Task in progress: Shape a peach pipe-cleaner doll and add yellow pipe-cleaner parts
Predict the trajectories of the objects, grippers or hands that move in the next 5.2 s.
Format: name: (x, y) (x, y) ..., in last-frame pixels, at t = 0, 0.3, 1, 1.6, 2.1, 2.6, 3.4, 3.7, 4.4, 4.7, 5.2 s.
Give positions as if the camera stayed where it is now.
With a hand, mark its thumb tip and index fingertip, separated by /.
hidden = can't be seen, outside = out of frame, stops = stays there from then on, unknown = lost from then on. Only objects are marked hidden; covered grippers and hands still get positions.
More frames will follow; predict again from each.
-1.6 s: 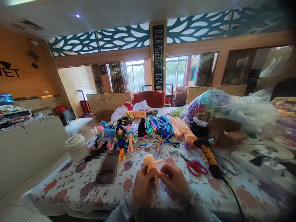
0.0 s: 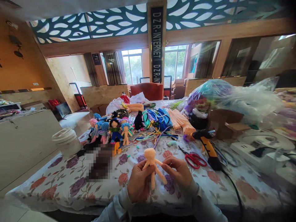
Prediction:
peach pipe-cleaner doll: (152, 163) (153, 164) (159, 161) (158, 162) (160, 159) (159, 160) (158, 157) (157, 156) (153, 161) (154, 161) (158, 164)
right hand: (162, 164)/(162, 168) (159, 168)/(161, 173) (160, 166)/(163, 173) (160, 168)/(163, 175) (162, 165)/(165, 173) (160, 166)/(163, 173) (163, 162)/(162, 164) (167, 159)/(165, 164) (163, 163)/(163, 170) (161, 164)/(161, 172) (161, 164)/(158, 167)

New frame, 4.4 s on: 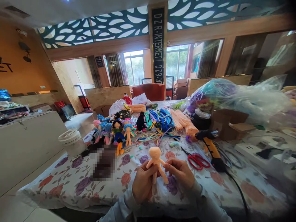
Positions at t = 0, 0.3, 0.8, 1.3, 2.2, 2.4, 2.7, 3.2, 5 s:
peach pipe-cleaner doll: (156, 162) (156, 162) (160, 164) (169, 158) (165, 160) (166, 159) (169, 157) (168, 157) (154, 139)
left hand: (159, 165)/(158, 165) (159, 165)/(158, 165) (162, 169)/(161, 169) (161, 167)/(162, 168) (146, 145)/(145, 143) (154, 140)/(155, 141) (169, 132)/(168, 133) (162, 143)/(164, 146) (155, 143)/(154, 142)
right hand: (165, 163)/(165, 171) (163, 165)/(164, 172) (164, 165)/(161, 167) (170, 156)/(169, 161) (167, 157)/(166, 165) (168, 157)/(167, 165) (171, 154)/(171, 164) (171, 157)/(168, 163) unknown

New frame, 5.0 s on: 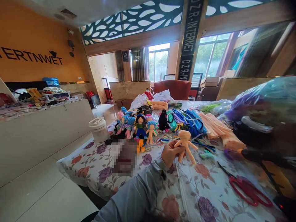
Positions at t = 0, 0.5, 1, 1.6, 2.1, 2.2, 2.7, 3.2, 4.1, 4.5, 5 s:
peach pipe-cleaner doll: (185, 143) (185, 143) (182, 142) (188, 146) (186, 146) (187, 147) (191, 149) (191, 149) (191, 148) (185, 143) (187, 147)
left hand: (186, 148)/(184, 146) (187, 148)/(183, 145) (185, 146)/(181, 141) (191, 150)/(188, 148) (190, 150)/(187, 148) (191, 150)/(188, 149) (187, 146)/(187, 147) (188, 147)/(187, 148) (191, 149)/(190, 148) (189, 147)/(188, 145) (190, 150)/(190, 150)

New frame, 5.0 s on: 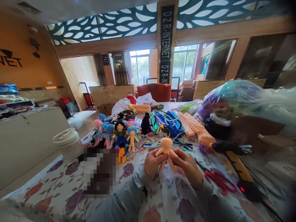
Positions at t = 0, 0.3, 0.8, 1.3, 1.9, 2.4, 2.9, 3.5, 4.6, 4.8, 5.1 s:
peach pipe-cleaner doll: (166, 152) (167, 152) (167, 153) (167, 151) (167, 152) (169, 151) (162, 146) (167, 142) (160, 149) stops
left hand: (169, 154)/(169, 155) (170, 155)/(170, 155) (170, 155)/(169, 156) (170, 154)/(167, 156) (167, 156)/(168, 156) (169, 155)/(168, 155) (164, 148)/(165, 148) (166, 151)/(168, 151) (162, 152)/(162, 152) stops
right hand: (170, 154)/(169, 157) (171, 151)/(171, 156) (171, 152)/(171, 156) (169, 152)/(169, 156) (171, 150)/(171, 158) (172, 149)/(171, 157) (173, 146)/(169, 154) (171, 148)/(171, 151) (175, 150)/(169, 164) (173, 153)/(171, 167) (171, 154)/(169, 168)

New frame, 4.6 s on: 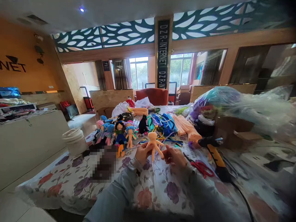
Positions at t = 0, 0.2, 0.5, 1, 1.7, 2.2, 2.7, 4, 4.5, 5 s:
peach pipe-cleaner doll: (153, 143) (153, 143) (153, 143) (156, 142) (157, 140) (159, 142) (164, 146) (153, 142) (155, 141) (152, 138)
left hand: (155, 144)/(155, 146) (154, 145)/(153, 146) (155, 144)/(154, 147) (156, 142)/(156, 145) (156, 142)/(158, 144) (160, 145)/(160, 145) (163, 146)/(162, 148) (155, 145)/(155, 142) (156, 147)/(157, 141) (152, 144)/(154, 139)
right hand: (165, 144)/(161, 156) (164, 146)/(163, 158) (162, 147)/(161, 159) (162, 148)/(159, 160) (162, 151)/(163, 161) (165, 147)/(164, 149) (164, 147)/(164, 151) unknown

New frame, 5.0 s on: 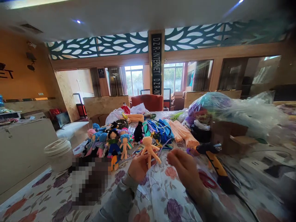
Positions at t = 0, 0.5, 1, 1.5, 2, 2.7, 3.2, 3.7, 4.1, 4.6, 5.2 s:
peach pipe-cleaner doll: (148, 148) (152, 148) (156, 145) (157, 145) (157, 144) (157, 145) (154, 145) (153, 146) (151, 146) (153, 151) (151, 150)
left hand: (149, 155)/(151, 149) (150, 156)/(152, 151) (158, 159)/(158, 160) (159, 160)/(157, 161) (159, 160)/(157, 162) (159, 161)/(158, 163) (153, 153)/(157, 154) (152, 153)/(155, 155) (154, 155)/(154, 158) (155, 155)/(155, 156) (153, 154)/(152, 155)
right hand: (170, 159)/(169, 165) (160, 159)/(158, 165) (163, 155)/(162, 161) (162, 157)/(161, 163) (161, 157)/(161, 163) (162, 157)/(161, 163) (162, 157)/(158, 164) (161, 159)/(160, 166) (165, 154)/(161, 164) (157, 164)/(158, 171) (160, 159)/(160, 165)

